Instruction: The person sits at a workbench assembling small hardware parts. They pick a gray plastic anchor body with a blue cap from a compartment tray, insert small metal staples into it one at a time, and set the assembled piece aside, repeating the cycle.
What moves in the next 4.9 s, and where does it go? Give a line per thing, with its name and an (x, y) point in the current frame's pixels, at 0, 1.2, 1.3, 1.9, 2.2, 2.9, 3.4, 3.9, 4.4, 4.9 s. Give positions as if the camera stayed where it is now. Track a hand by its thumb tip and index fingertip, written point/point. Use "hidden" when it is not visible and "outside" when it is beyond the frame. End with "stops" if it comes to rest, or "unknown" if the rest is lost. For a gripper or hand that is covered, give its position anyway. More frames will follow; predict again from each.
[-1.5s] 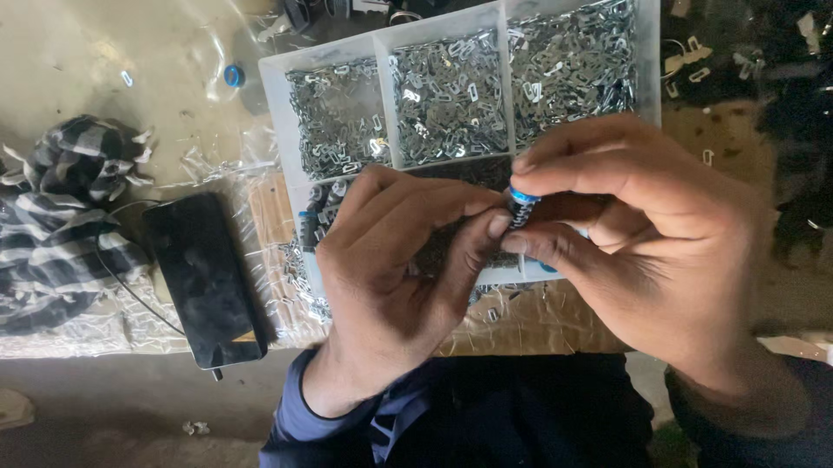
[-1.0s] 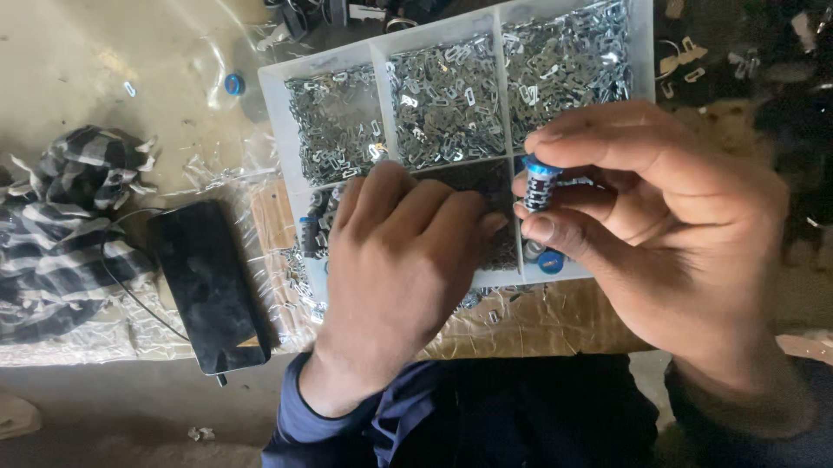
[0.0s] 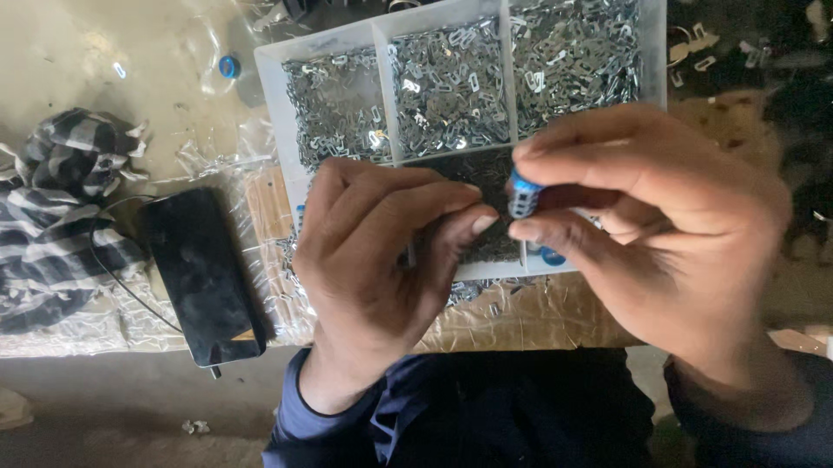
gray slotted cylinder with blue cap: (523, 196) (531, 184) (529, 190) (524, 204) (524, 215) (537, 204) (540, 186) (735, 389) (653, 442) (604, 393)
left hand: (501, 224)/(476, 201) (486, 203)/(490, 191) (491, 203)/(487, 187) (503, 217)/(492, 197) (513, 229)/(490, 209) (517, 228)/(492, 209) (475, 212)/(476, 187) (435, 399)/(454, 359) outside outside
right hand: (528, 216)/(535, 164) (528, 204)/(542, 149) (526, 207)/(539, 153) (526, 221)/(538, 172) (522, 218)/(532, 188) (539, 226)/(557, 179) (541, 206)/(562, 156) (697, 397)/(755, 371) (627, 457)/(660, 439) (593, 413)/(615, 388)

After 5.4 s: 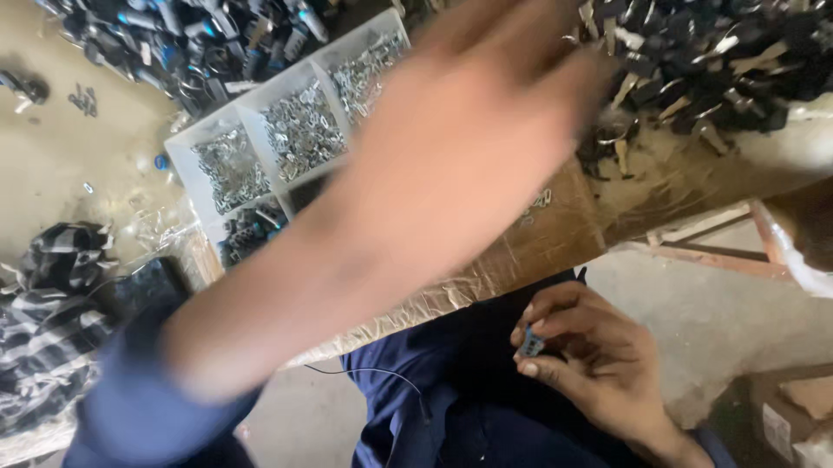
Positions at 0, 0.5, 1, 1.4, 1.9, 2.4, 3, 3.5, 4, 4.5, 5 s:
gray slotted cylinder with blue cap: (530, 343) (695, 242) (671, 237) (627, 271) (611, 325) (488, 356) (440, 365) (434, 373) (456, 374) (466, 364) (429, 376)
black-headed keys on a ring: hidden (577, 226) (552, 239) stops
left hand: (528, 116)/(544, 90) (538, 275)/(550, 239) (467, 454)/(478, 424) outside (499, 313)/(490, 261) (403, 346)/(400, 331) (406, 397)/(396, 380) (358, 342)/(301, 311) (355, 361)/(343, 356) (443, 377)/(433, 365) (424, 415)/(415, 392)
right hand: (528, 362)/(538, 333) (633, 262)/(679, 219) (648, 262)/(695, 221) (610, 295)/(650, 250) (595, 348)/(621, 309) (498, 387)/(491, 333) (454, 393)/(441, 360) (443, 400)/(427, 355) (463, 399)/(451, 352) (476, 387)/(464, 342) (445, 407)/(430, 370)

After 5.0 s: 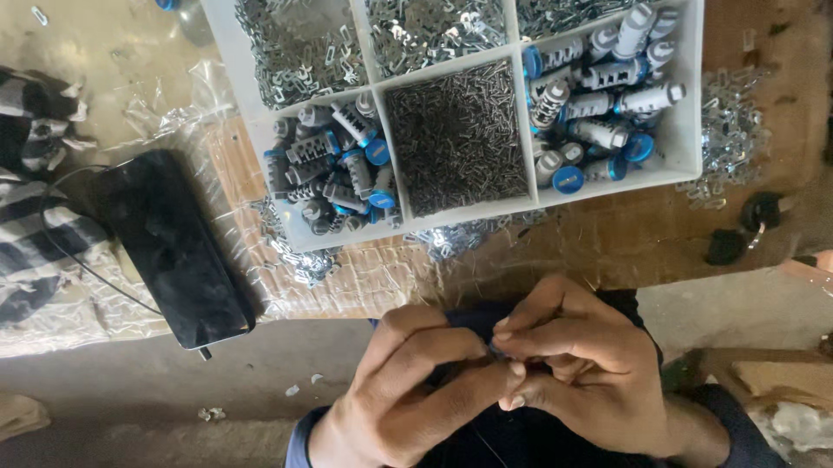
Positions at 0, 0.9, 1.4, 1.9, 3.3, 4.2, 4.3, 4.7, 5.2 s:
gray slotted cylinder with blue cap: (500, 354) (572, 346) (607, 350) (647, 369) (503, 369) (556, 334) (541, 337) (518, 361) (486, 372)
left hand: (491, 398)/(496, 379) (534, 358)/(543, 356) (579, 328)/(597, 283) (598, 290)/(594, 212) (496, 400)/(497, 383) (489, 342)/(475, 336) (515, 369)/(500, 359) (508, 386)/(500, 378) (467, 376)/(443, 344)
right hand: (515, 392)/(505, 348) (577, 375)/(585, 314) (598, 379)/(614, 332) (640, 394)/(659, 350) (511, 400)/(505, 362) (549, 361)/(560, 305) (540, 366)/(548, 311) (525, 388)/(521, 336) (500, 405)/(479, 348)

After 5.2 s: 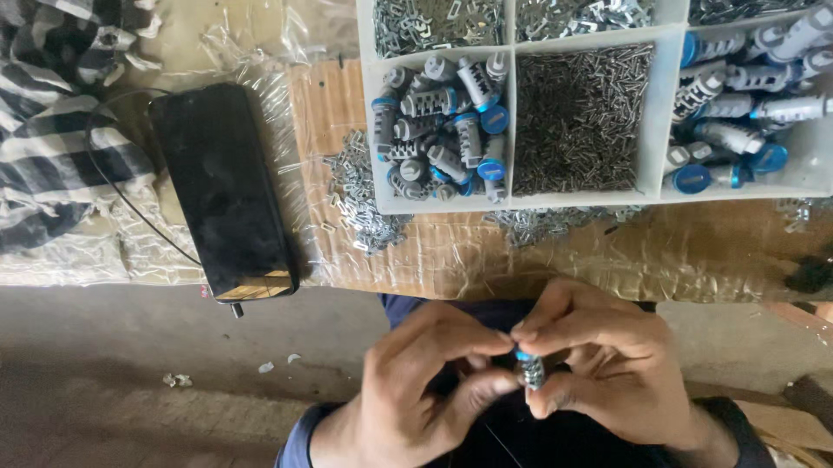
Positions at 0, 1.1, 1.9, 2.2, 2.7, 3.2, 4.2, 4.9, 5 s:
gray slotted cylinder with blue cap: (530, 368) (564, 346) (824, 348) (660, 305) (634, 270) (621, 274) (650, 308) (599, 373) (597, 365)
black-headed keys on a ring: (812, 274) (812, 274) outside (574, 385) (588, 340) (623, 298) (550, 404) (557, 366) (556, 369)
left hand: (515, 370)/(498, 334) (553, 367)/(556, 365) (768, 307)/(804, 283) (521, 398)/(533, 403) (583, 328)/(601, 305) (622, 303)/(619, 294) (510, 391)/(530, 378) (571, 371)/(557, 357) (587, 383)/(561, 335)
right hand: (539, 403)/(527, 343) (564, 377)/(572, 327) (784, 353)/outside (663, 323)/(695, 305) (640, 280)/(655, 259) (618, 302)/(645, 270) (647, 295)/(656, 278) (580, 369)/(596, 343) (577, 363)/(600, 340)

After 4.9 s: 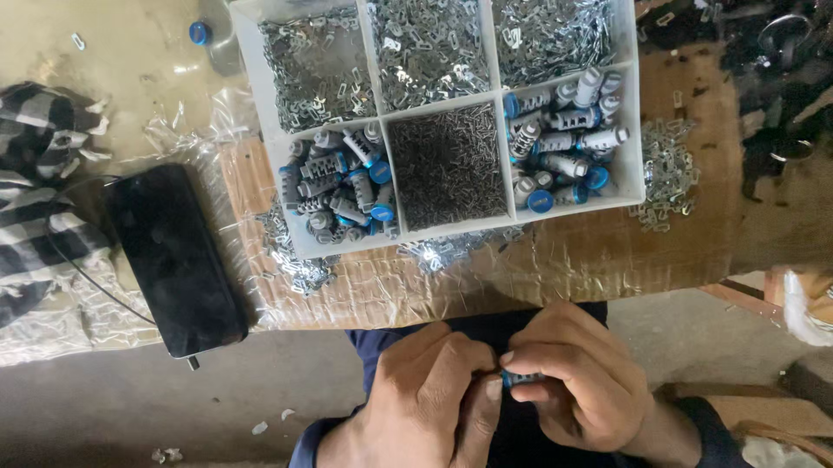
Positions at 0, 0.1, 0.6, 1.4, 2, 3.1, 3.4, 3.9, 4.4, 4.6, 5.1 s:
gray slotted cylinder with blue cap: hidden hidden hidden hidden (509, 129) (514, 172) (505, 167) (506, 175) (507, 171) stops
left hand: (495, 380)/(481, 368) (505, 389)/(481, 348) (570, 411)/(526, 331) (437, 156)/(448, 131) (468, 175)/(458, 144) (480, 182)/(465, 170) (487, 188)/(471, 173) (468, 192)/(446, 173) (479, 188)/(442, 174) (485, 185)/(457, 168) (473, 195)/(439, 178)
right hand: (503, 377)/(513, 351) (502, 372)/(517, 348) (515, 388)/(526, 360) (597, 141)/(571, 98) (509, 167)/(511, 98) (517, 197)/(528, 143) (502, 183)/(509, 143) (516, 187)/(518, 148) (516, 190)/(524, 149) (522, 169)/(528, 130) (523, 186)/(527, 148)

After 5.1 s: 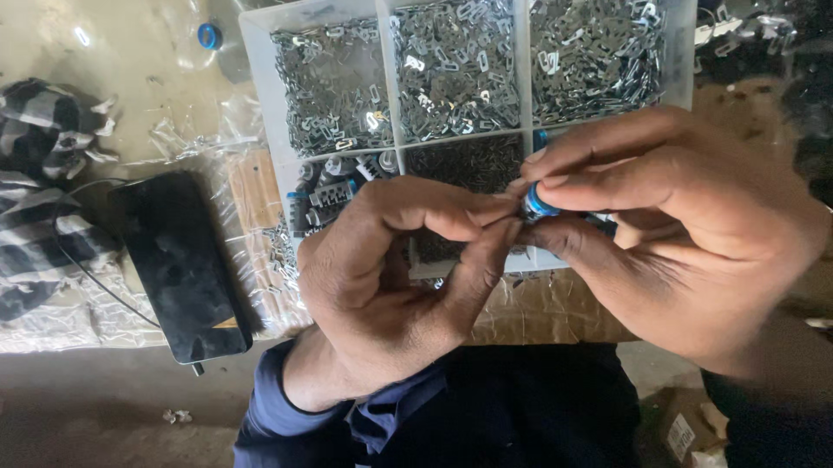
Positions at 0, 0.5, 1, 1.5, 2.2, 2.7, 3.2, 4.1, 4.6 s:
gray slotted cylinder with blue cap: (538, 205) (529, 213) (545, 185) (545, 215) (541, 221) (525, 220) (537, 217) (548, 171) (555, 173)
left hand: (494, 234)/(458, 215) (503, 242)/(473, 211) (499, 215)/(472, 199) (504, 228)/(467, 209) (506, 231)/(468, 209) (487, 228)/(451, 193) (503, 230)/(464, 197) (495, 213)/(495, 176) (483, 210)/(490, 199)
right hand: (549, 223)/(558, 187) (525, 213)/(534, 168) (556, 201)/(566, 146) (537, 241)/(561, 185) (528, 241)/(558, 201) (527, 236)/(542, 198) (528, 243)/(549, 189) (556, 189)/(564, 130) (559, 192)/(571, 123)

